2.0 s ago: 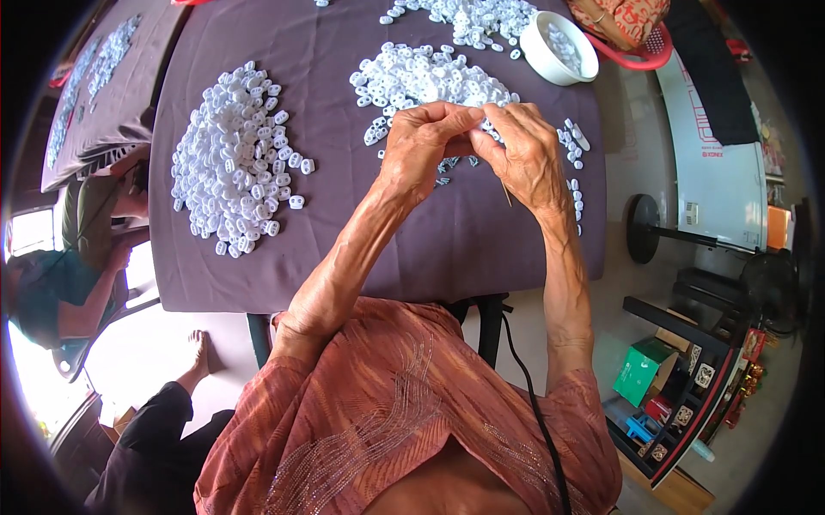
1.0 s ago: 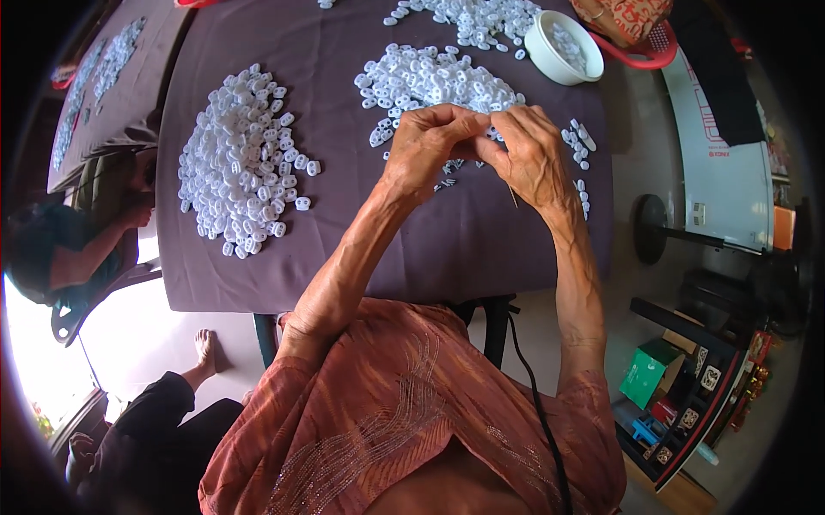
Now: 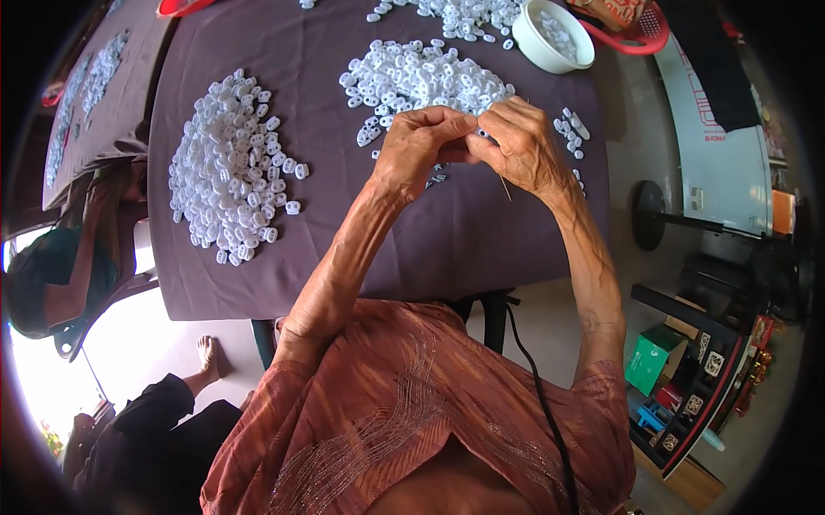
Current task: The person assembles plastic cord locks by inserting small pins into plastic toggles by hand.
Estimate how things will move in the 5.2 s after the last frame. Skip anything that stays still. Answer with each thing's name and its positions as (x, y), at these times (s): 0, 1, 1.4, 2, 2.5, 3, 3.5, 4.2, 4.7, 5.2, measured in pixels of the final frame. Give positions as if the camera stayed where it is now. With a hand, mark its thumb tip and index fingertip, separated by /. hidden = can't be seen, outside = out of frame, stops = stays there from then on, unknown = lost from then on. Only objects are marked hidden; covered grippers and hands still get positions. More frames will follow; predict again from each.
small white plastic toggle insert: hidden hidden hidden (383, 140) (418, 130) (458, 132) (464, 128) (461, 134) (458, 138) (424, 130)
small metal pin: hidden hidden hidden hidden (459, 146) (462, 135) (469, 129) (465, 134) (463, 140) (463, 133)
left hand: (467, 116)/(472, 127) (257, 147)/(252, 142) (358, 153)/(360, 141) (379, 140)/(378, 143) (409, 128)/(410, 130) (455, 130)/(456, 139) (462, 126)/(462, 136) (459, 137)/(458, 142) (451, 145)/(449, 146) (417, 131)/(420, 127)
right hand: (476, 134)/(494, 134) (452, 174)/(456, 169) (441, 176)/(443, 168) (440, 180)/(440, 178) (463, 148)/(460, 150) (469, 133)/(473, 127) (477, 130)/(475, 129) (471, 132)/(469, 134) (468, 138)/(469, 137) (467, 139)/(469, 134)

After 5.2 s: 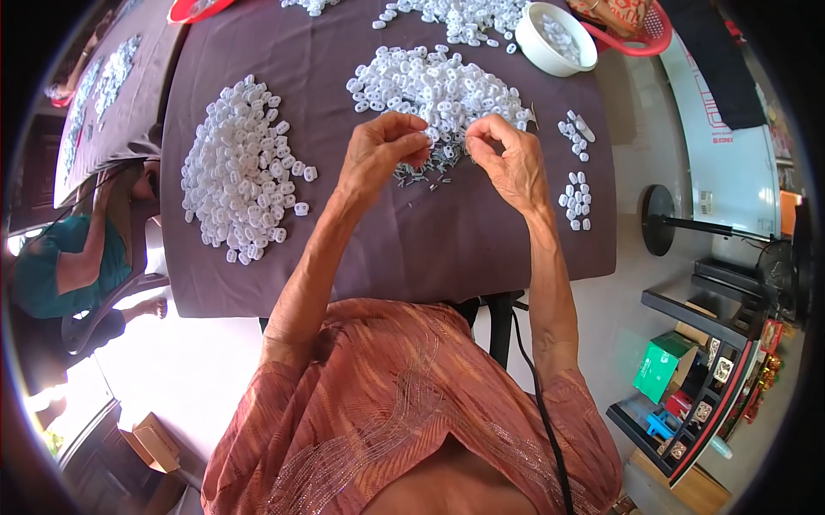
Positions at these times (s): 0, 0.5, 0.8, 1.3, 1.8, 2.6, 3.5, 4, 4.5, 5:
small white plastic toggle insert: (429, 134) (444, 123) (450, 118) (460, 113) (462, 114) (463, 113) (437, 132) (435, 137) (423, 135) (430, 136)
small metal pin: (467, 136) (449, 129) (454, 122) (475, 117) (472, 119) (471, 120) (441, 136) (440, 140) hidden hidden
left hand: (423, 134)/(425, 131) (437, 118)/(439, 121) (444, 121)/(448, 123) (448, 114)/(464, 117) (451, 115)/(466, 120) (454, 115)/(466, 122) (427, 129)/(437, 133) (432, 142)/(439, 145) (411, 133)/(419, 137) (420, 135)/(427, 138)
right hand: (471, 142)/(473, 137) (455, 132)/(459, 126) (458, 127)/(460, 123) (487, 122)/(485, 118) (483, 124)/(482, 116) (478, 127)/(482, 119) (451, 139)/(452, 129) (450, 147)/(451, 138) (524, 150)/(522, 141) (516, 149)/(520, 141)

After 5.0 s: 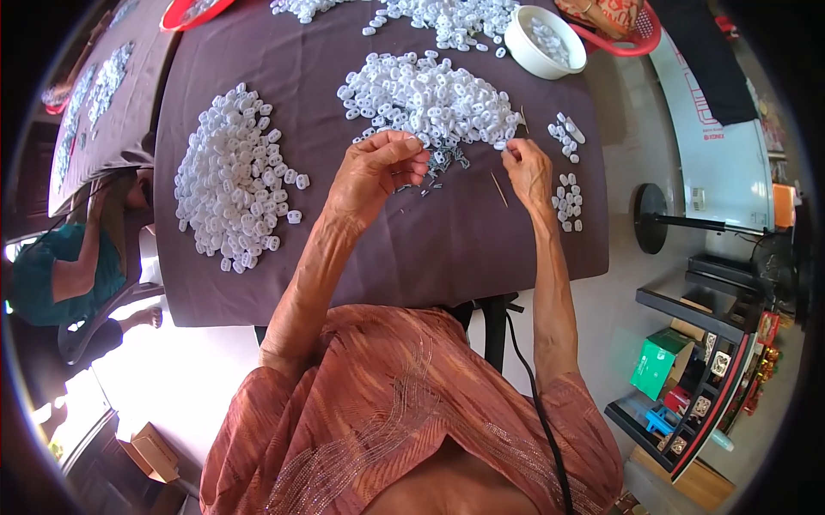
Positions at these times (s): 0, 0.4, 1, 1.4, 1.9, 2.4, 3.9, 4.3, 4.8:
small white plastic toggle insert: (420, 142) (432, 109) (406, 62) (405, 63) (406, 64) (403, 66) (429, 82) (432, 84) (438, 89)
white plastic cord lock shell: (500, 145) (475, 109) (451, 58) (455, 59) (445, 64) (444, 67) (457, 71) (454, 75) (452, 85)
left hand: (410, 140)/(417, 143) (425, 110)/(435, 115) (400, 65)/(415, 66) (399, 66)/(414, 69) (398, 70)/(414, 70) (399, 71)/(411, 72) (436, 86)/(441, 90) (439, 89)/(443, 92) (445, 96)/(448, 98)
right hand: (507, 152)/(510, 144) (487, 113)/(477, 101) (456, 66)/(455, 49) (463, 58)/(456, 44) (453, 66)/(444, 45) (448, 71)/(442, 51) (469, 78)/(458, 56) (463, 81)/(457, 60) (463, 92)/(453, 73)

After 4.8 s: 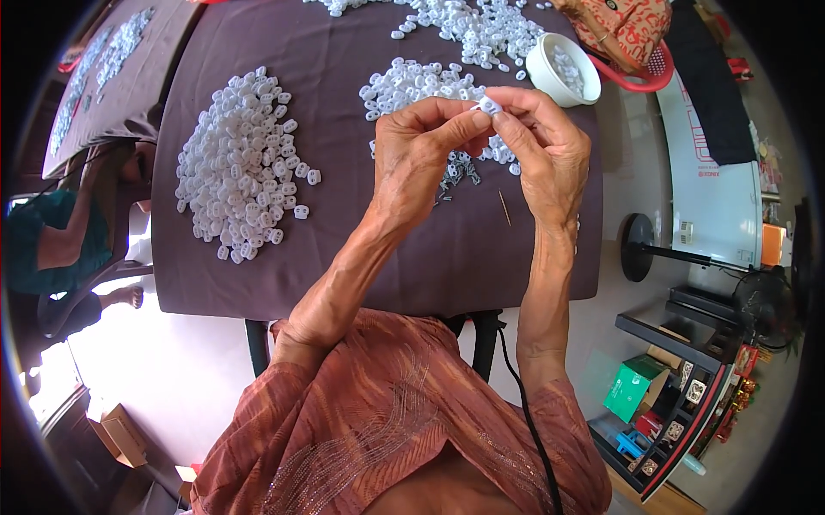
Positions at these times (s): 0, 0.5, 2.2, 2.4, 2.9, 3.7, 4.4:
white plastic cord lock shell: (489, 106) (480, 110) (486, 138) (487, 139) (484, 141) hidden hidden
left hand: (482, 116)/(482, 117) (462, 103)/(472, 115) (473, 121)/(477, 133) (474, 123)/(478, 134) (470, 127)/(475, 135) (390, 159)/(389, 150) (184, 168)/(162, 159)
right hand: (499, 115)/(492, 95) (478, 125)/(485, 93) (480, 146)/(484, 122) (481, 145)/(486, 128) (473, 147)/(484, 136) (451, 214)/(455, 210) (451, 206)/(458, 207)

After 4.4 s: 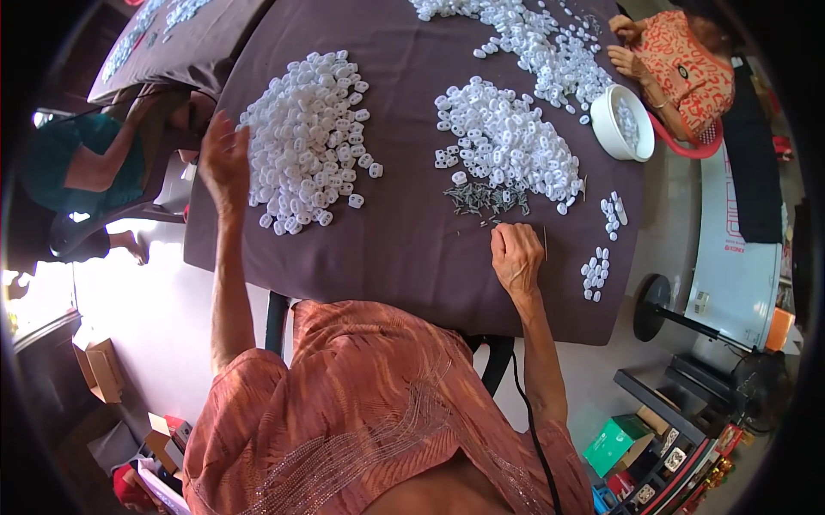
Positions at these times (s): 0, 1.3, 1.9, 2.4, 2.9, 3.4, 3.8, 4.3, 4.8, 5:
small white plastic toggle insert: hidden hidden hidden hidden hidden hidden (475, 232) (461, 225) (474, 199) (481, 191)
left hand: (245, 128)/(224, 113) (201, 134)/(208, 147) (469, 223)/(467, 218) (465, 243)/(468, 236) (465, 244)/(467, 237) (475, 232)/(472, 228) (470, 229)/(474, 232) (456, 218)/(455, 221) (470, 200)/(472, 201) (479, 193)/(481, 192)
right hand: (496, 230)/(502, 232) (497, 233)/(501, 235) (494, 234)/(496, 233) (521, 230)/(524, 230) (507, 209)/(510, 202) (508, 207)/(507, 203) (483, 244)/(486, 232) (496, 222)/(498, 216) (494, 211)/(494, 209) (507, 208)/(507, 206)

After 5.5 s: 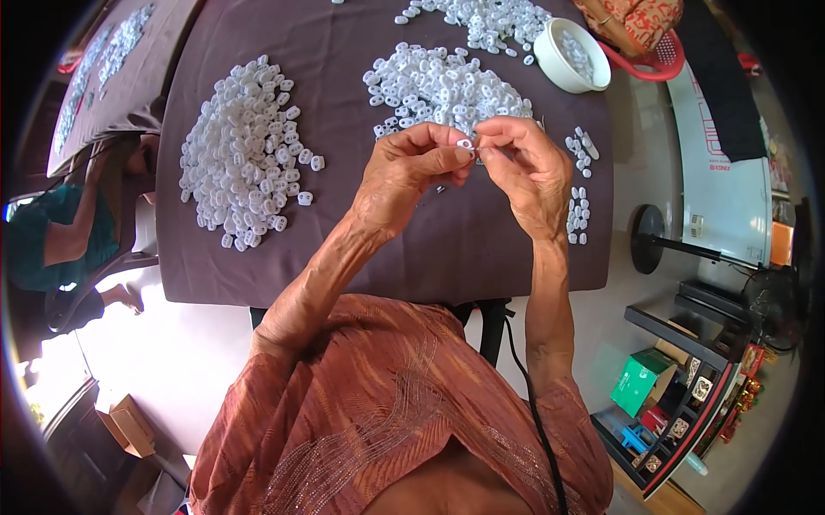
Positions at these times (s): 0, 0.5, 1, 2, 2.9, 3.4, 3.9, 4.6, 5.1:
small white plastic toggle insert: (464, 144) (469, 149) (456, 151) (428, 163) (423, 219) (415, 215) (398, 235) (387, 223) (393, 229)
left hand: (463, 149)/(464, 148) (467, 157)/(467, 154) (458, 158)/(456, 158) (429, 163)/(426, 165) (421, 219)/(421, 217) (413, 219)/(417, 214) (395, 236)/(397, 233) (386, 224)/(386, 223) (391, 229)/(393, 225)
right hand: (486, 150)/(482, 129) (485, 155)/(480, 132) (477, 152)/(468, 131) (471, 163)/(469, 144) (479, 199)/(480, 188) (462, 221)/(461, 208) (461, 221)/(461, 205) (456, 219)/(455, 202) (432, 170)/(432, 168)

